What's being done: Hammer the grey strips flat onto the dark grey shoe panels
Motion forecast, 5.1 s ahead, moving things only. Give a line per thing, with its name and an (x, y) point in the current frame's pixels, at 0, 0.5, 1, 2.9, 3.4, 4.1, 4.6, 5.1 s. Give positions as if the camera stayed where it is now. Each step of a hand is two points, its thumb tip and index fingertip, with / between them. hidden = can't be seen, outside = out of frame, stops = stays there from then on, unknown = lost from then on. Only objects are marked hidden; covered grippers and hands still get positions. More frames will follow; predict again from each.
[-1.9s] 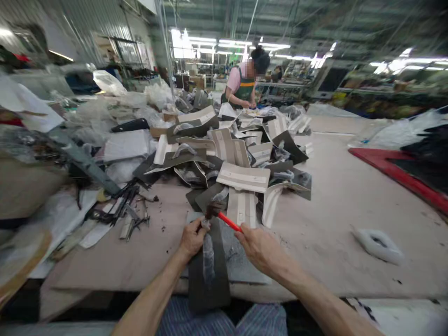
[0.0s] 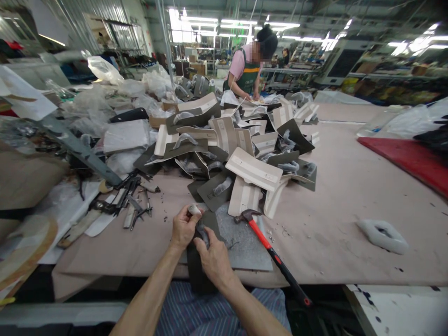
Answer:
small metal punch: (194, 211) (195, 213) (200, 217) (166, 216) (181, 220) (161, 220) (201, 203) (200, 203)
dark grey panel with grey strip: (218, 189) (218, 189) (218, 189) (218, 189) (218, 189) (207, 228) (208, 242) (210, 242)
left hand: (201, 213)/(198, 208) (200, 216)/(198, 211) (203, 221)/(204, 216) (176, 215)/(175, 215) (185, 220)/(187, 218) (172, 218)/(169, 215) (208, 206)/(204, 201) (206, 203)/(202, 201)
right hand: (198, 239)/(204, 228) (260, 237)/(263, 237) (263, 256)/(268, 262) (210, 233)/(207, 225) (200, 217)/(194, 205) (220, 222)/(202, 214) (216, 243)/(202, 237) (263, 233)/(262, 224)

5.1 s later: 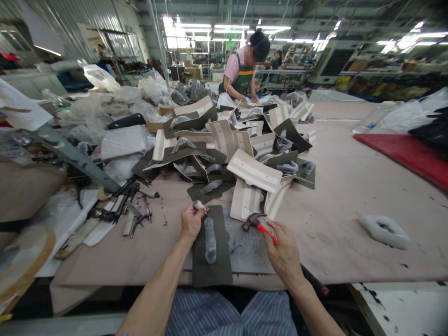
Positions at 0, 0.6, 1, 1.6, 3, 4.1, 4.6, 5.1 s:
red-handled claw hammer: (272, 237) (264, 249) (232, 211) (254, 226) (269, 231) (269, 231) (270, 233) (258, 217)
small metal punch: (199, 206) (207, 210) (208, 209) (207, 210) (211, 210) (214, 211) (218, 214) (221, 217)
dark grey panel with grey strip: (211, 246) (211, 247) (212, 248) (211, 248) (222, 258) stops
left hand: (206, 206)/(202, 204) (210, 212)/(212, 207) (210, 213)/(212, 209) (210, 213)/(211, 207) (216, 216)/(212, 210) (221, 215)/(218, 210) (222, 219)/(222, 215) (222, 222)/(224, 217)
right hand: (265, 234)/(264, 225) (261, 249)/(262, 259) (235, 213)/(241, 220) (256, 229)/(258, 239) (220, 230)/(226, 223) (221, 241)/(222, 227) (279, 248)/(282, 250) (261, 225)/(262, 238)

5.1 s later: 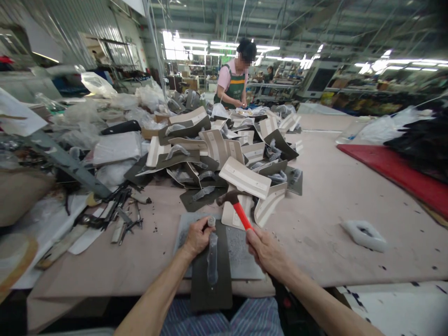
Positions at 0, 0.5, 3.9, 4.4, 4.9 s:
red-handled claw hammer: (245, 221) (291, 192) (300, 259) stops
dark grey panel with grey strip: (237, 209) (237, 209) (215, 263) stops
right hand: (248, 229)/(249, 242) (262, 218)/(261, 226) (228, 266)/(227, 269) (229, 264)/(232, 257) (212, 272)/(212, 257)

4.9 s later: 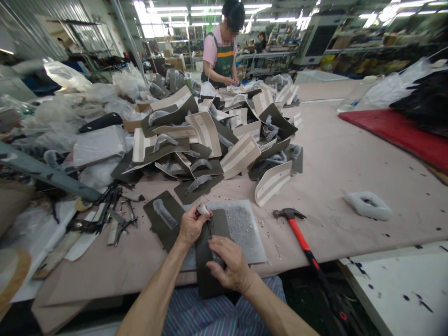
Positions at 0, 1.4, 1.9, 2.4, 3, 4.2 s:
red-handled claw hammer: (302, 240) (269, 213) (262, 188) (279, 229) (288, 240) (288, 240)
small metal punch: (203, 209) (208, 215) (208, 216) (210, 217) (170, 193) (208, 214)
dark grey panel with grey strip: (214, 252) (214, 257) (214, 256) (215, 257) (209, 231) (215, 255)
left hand: (209, 213)/(207, 209) (211, 222)/(213, 220) (210, 222)/(213, 219) (212, 223)/(213, 221) (184, 197)/(180, 195) (212, 218)/(213, 215)
right hand: (210, 265)/(208, 250) (265, 221)/(263, 231) (249, 200)/(248, 206) (278, 232)/(275, 227) (222, 229)/(222, 227) (212, 243)/(217, 245)

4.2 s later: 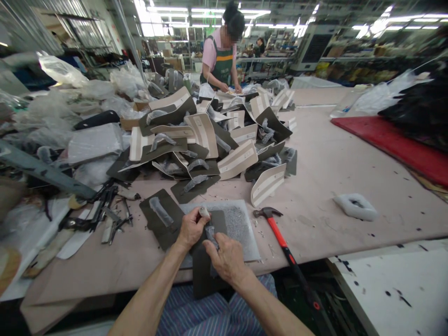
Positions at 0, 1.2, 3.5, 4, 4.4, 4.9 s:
red-handled claw hammer: (280, 238) (250, 183) (280, 236) stops
small metal punch: (204, 213) (209, 216) hidden (181, 209) (195, 207) (198, 209)
dark grey panel with grey strip: (162, 217) (162, 217) (153, 192) (208, 247) (207, 252) (206, 251)
left hand: (208, 217)/(208, 214) (210, 222)/(212, 218) (205, 220)/(204, 219) (187, 208)/(185, 206) (201, 208)/(200, 206) (204, 211)/(204, 210)
right hand: (207, 242)/(212, 244) (246, 202)/(247, 211) (165, 186)/(167, 176) (211, 245)/(214, 223) (208, 248)/(209, 228) (208, 247)/(205, 235)

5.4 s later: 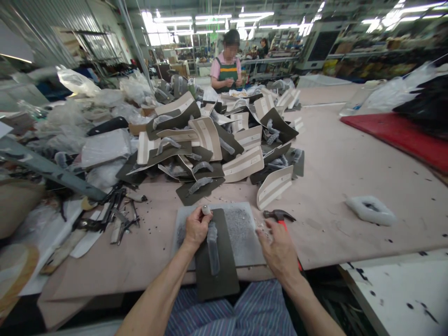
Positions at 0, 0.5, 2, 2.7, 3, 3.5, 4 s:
red-handled claw hammer: (288, 238) (273, 222) (287, 238) (287, 238) (287, 238) (285, 232) (289, 241)
small metal punch: (206, 209) (208, 215) (201, 209) (205, 203) (214, 201) stops
dark grey panel with grey strip: (215, 254) (214, 256) (215, 255) (222, 243) stops
left hand: (211, 214)/(210, 212) (211, 219)/(213, 215) (209, 212)/(207, 211) (214, 206)/(212, 203) (221, 204)/(220, 202) stops
right hand: (260, 233)/(264, 223) (272, 225)/(269, 235) (211, 250)/(206, 246) (219, 236)/(219, 222) (220, 239)/(217, 224) (271, 234)/(275, 227) (290, 247)/(292, 251)

